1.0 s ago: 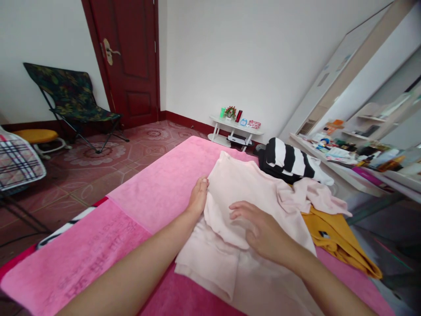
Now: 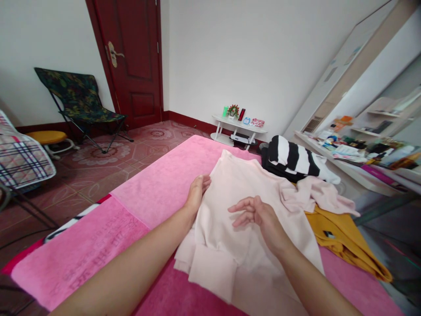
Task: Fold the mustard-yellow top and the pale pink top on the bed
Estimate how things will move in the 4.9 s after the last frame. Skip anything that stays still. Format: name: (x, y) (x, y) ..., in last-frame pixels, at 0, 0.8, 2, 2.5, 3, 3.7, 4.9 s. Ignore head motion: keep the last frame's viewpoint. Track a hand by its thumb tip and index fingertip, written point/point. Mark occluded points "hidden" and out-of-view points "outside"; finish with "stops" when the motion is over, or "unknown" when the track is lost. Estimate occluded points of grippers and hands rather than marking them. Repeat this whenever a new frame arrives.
pale pink top: (250, 233) (257, 215) (256, 208) (253, 218) (252, 218) (253, 227) (247, 218)
left hand: (202, 176)/(209, 177) (236, 181)/(235, 171) (237, 173)/(238, 169) (237, 199)/(239, 190) (237, 198)/(239, 189) (242, 208)/(253, 203) (234, 138)/(239, 136)
right hand: (253, 198)/(237, 210) (222, 232)/(216, 211) (225, 228)/(219, 209) (256, 202)/(251, 196) (321, 182)/(323, 191) (271, 202)/(263, 192) (267, 237)/(256, 217)

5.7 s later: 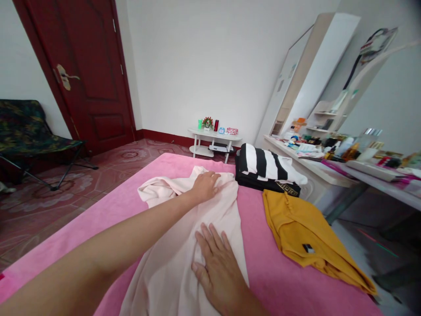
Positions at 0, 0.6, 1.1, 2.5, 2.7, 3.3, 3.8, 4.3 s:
pale pink top: (194, 235) (206, 219) (206, 225) (202, 227) (201, 229) (200, 229) (200, 244) (198, 272)
left hand: (218, 188)/(221, 177) (222, 196)/(226, 196) (224, 198)/(220, 197) (185, 171)/(184, 169) (192, 180)/(189, 173) (194, 172)/(196, 172) (210, 193)/(211, 185) (195, 242)/(205, 228)
right hand: (197, 268)/(196, 236) (203, 259)/(199, 242) (234, 181)/(226, 178) (222, 181)/(224, 177) (222, 181)/(224, 175) (222, 181)/(224, 177) (223, 188)/(227, 182) (240, 252)/(236, 230)

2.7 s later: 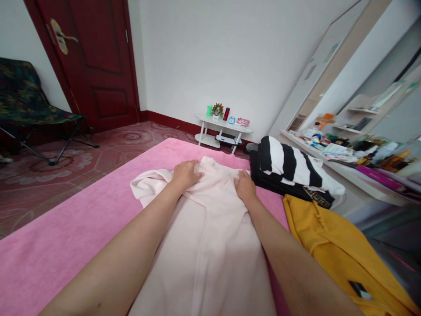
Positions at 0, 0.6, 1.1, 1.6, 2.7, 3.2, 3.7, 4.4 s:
pale pink top: (210, 237) (209, 239) (207, 254) (209, 296) outside (221, 270) (221, 256) (214, 265)
left hand: (201, 173)/(199, 164) (206, 165)/(208, 165) (224, 193)/(224, 182) (205, 264)/(218, 242) unknown
right hand: (236, 178)/(239, 171) (236, 179)/(237, 173) (237, 188)/(242, 180) (266, 283)/(257, 248) outside outside (260, 244)/(253, 229) (256, 251)/(255, 244)

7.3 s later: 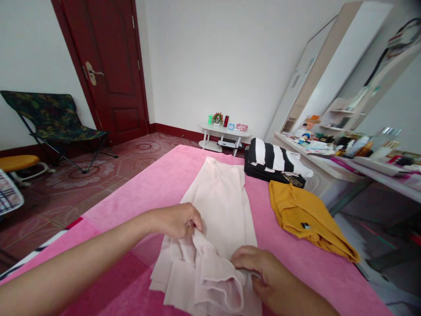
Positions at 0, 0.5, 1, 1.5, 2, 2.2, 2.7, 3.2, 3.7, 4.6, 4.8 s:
pale pink top: (216, 228) (216, 217) (218, 209) (219, 216) (216, 228) (214, 227) (214, 228) (218, 237) (223, 202) (222, 200) (221, 199)
left hand: (188, 235)/(201, 245) (208, 183)/(211, 180) (205, 179)/(208, 182) (203, 181)/(202, 180) (204, 203)/(213, 191) (184, 216)/(200, 211) (182, 264)/(201, 248) (182, 285)/(186, 277) (212, 168)/(208, 170) (227, 185)/(225, 178) (225, 181)/(225, 174)
right hand: (263, 291)/(232, 283) (238, 208)/(237, 209) (237, 169)/(235, 167) (232, 174)/(230, 171) (235, 206)/(234, 195) (254, 236)/(242, 221) (239, 252)/(227, 235) unknown

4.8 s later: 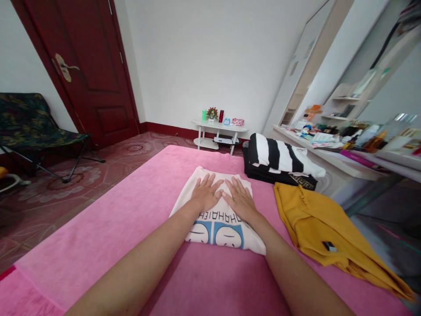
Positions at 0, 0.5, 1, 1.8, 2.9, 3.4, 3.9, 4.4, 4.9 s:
pale pink top: (219, 212) (217, 208) (218, 216) (217, 214) (220, 210) (221, 211) (219, 251) (255, 169) (225, 205)
left hand: (223, 190)/(223, 180) (216, 211)/(212, 195) (196, 227)/(193, 211) (222, 225)/(217, 221) (215, 198)/(200, 184) (207, 199)/(191, 185) unknown
right hand: (224, 193)/(227, 181) (226, 207)/(234, 195) (254, 235)/(254, 220) (232, 246)/(235, 221) (247, 212)/(252, 200) (246, 222)/(245, 209) (256, 217)/(260, 226) (297, 203)/(302, 185) (261, 207)/(263, 200)

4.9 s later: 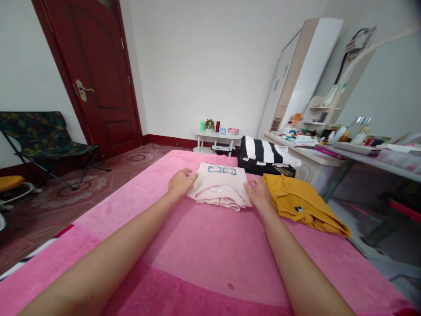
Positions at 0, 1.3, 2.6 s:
pale pink top: (220, 184) (226, 187) (293, 197)
left hand: (195, 176)/(192, 174) (217, 182)/(224, 185) (209, 184)/(211, 187)
right hand: (247, 183)/(250, 180) (225, 197)/(233, 187) (311, 190)/(320, 188)

